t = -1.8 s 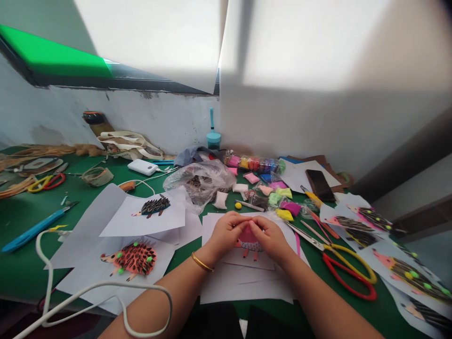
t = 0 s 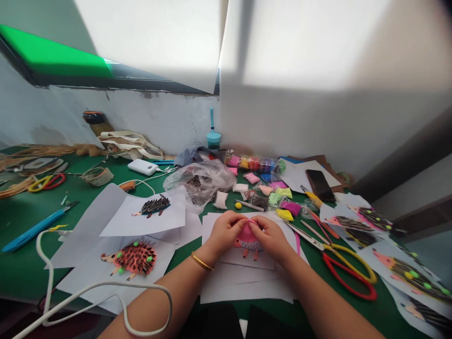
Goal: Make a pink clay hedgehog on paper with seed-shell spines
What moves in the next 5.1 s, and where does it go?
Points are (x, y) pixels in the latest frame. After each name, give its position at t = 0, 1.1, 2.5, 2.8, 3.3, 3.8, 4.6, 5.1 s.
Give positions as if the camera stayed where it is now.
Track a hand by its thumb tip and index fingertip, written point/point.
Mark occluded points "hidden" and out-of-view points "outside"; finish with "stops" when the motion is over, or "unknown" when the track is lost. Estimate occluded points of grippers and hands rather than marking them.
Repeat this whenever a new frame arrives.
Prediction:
left hand: (245, 220)/(249, 219) (246, 222)/(244, 212) (247, 220)/(243, 210) (247, 219)/(245, 216) (248, 223)/(252, 220) (248, 223)/(250, 223) (249, 222)/(249, 220) (250, 225)/(246, 224)
right hand: (250, 223)/(248, 228) (249, 224)/(247, 222) (251, 222)/(250, 213) (251, 223)/(250, 219) (252, 221)/(249, 223) (252, 221)/(249, 222) (255, 218)/(253, 218) (252, 222)/(251, 223)

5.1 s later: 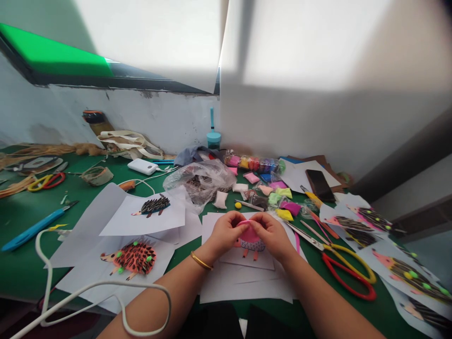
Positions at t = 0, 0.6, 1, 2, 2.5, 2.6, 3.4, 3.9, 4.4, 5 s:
left hand: (250, 225)/(246, 224) (247, 221)/(247, 217) (248, 223)/(249, 223) (246, 221)/(247, 215) (246, 217)/(244, 218) (244, 216)/(243, 217) (241, 233)/(241, 221) (247, 222)/(244, 211) (245, 223)/(241, 218) (246, 224)/(243, 221)
right hand: (252, 222)/(251, 223) (253, 220)/(252, 221) (252, 221)/(251, 224) (253, 219)/(252, 219) (254, 218)/(252, 211) (256, 218)/(253, 211) (256, 227)/(249, 216) (253, 226)/(248, 216) (254, 227)/(247, 220) (274, 236)/(267, 226)

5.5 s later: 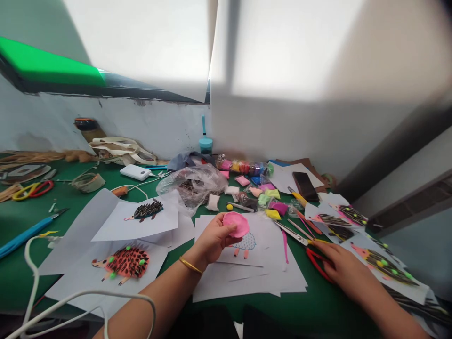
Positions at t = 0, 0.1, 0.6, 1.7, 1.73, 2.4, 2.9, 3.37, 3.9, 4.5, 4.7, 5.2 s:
flat pink clay disc: (235, 225) (230, 223) (229, 225) (234, 223) (232, 220) (235, 216) (241, 219) (245, 220) (240, 219) (239, 233) (243, 239) (243, 238)
large scissors with red and yellow handles: (315, 247) (315, 247) (312, 252) (282, 257) (282, 256) (272, 252) (276, 252) (281, 254) (304, 249) (309, 250) (313, 250) (313, 250)
left hand: (237, 222)/(235, 217) (234, 221)/(232, 215) (233, 223)/(230, 218) (236, 218)/(235, 217) (235, 216)/(234, 214) (241, 216)/(237, 210) (249, 219)/(245, 212) (253, 221)/(250, 213) (246, 221)/(242, 215) (240, 236)/(244, 222) (241, 239)/(247, 220) (225, 234)/(230, 226)
right hand: (325, 261)/(312, 244) (326, 262)/(312, 242) (312, 261)/(305, 243) (293, 285)/(275, 246) (293, 285)/(276, 246) (272, 272)/(263, 238) (277, 268)/(267, 240) (277, 268)/(271, 246) (302, 258)/(300, 243) (290, 243)/(281, 230) (254, 236)/(249, 222) (249, 233)/(244, 229)

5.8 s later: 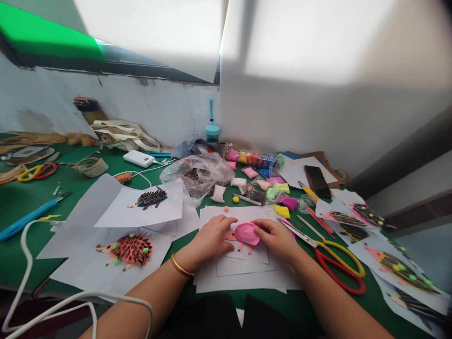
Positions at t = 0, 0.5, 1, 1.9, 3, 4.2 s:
left hand: (232, 249)/(239, 222) (233, 249)/(242, 227) (233, 249)/(244, 234) (233, 250)/(241, 220) (233, 251)/(240, 216) (234, 251)/(241, 221)
right hand: (255, 229)/(249, 225) (257, 230)/(250, 226) (257, 230)/(250, 225) (253, 236)/(245, 223) (247, 234)/(243, 211) (250, 225)/(246, 208)

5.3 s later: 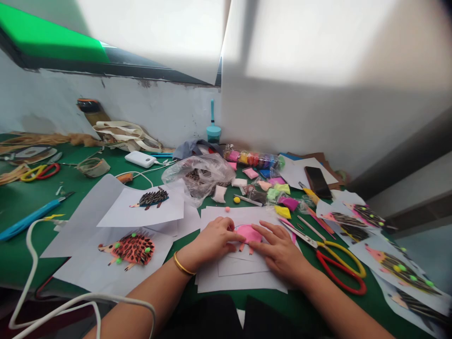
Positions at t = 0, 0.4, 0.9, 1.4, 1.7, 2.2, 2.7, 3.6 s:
left hand: (236, 249)/(247, 241) (236, 249)/(247, 241) (236, 249)/(246, 240) (234, 250)/(245, 229) (234, 251)/(242, 219) stops
right hand: (269, 252)/(249, 243) (280, 247)/(263, 240) (276, 249)/(260, 242) (276, 245)/(264, 225) (269, 240)/(256, 221) (265, 236)/(249, 220) (258, 236)/(244, 223) (251, 237)/(240, 229)

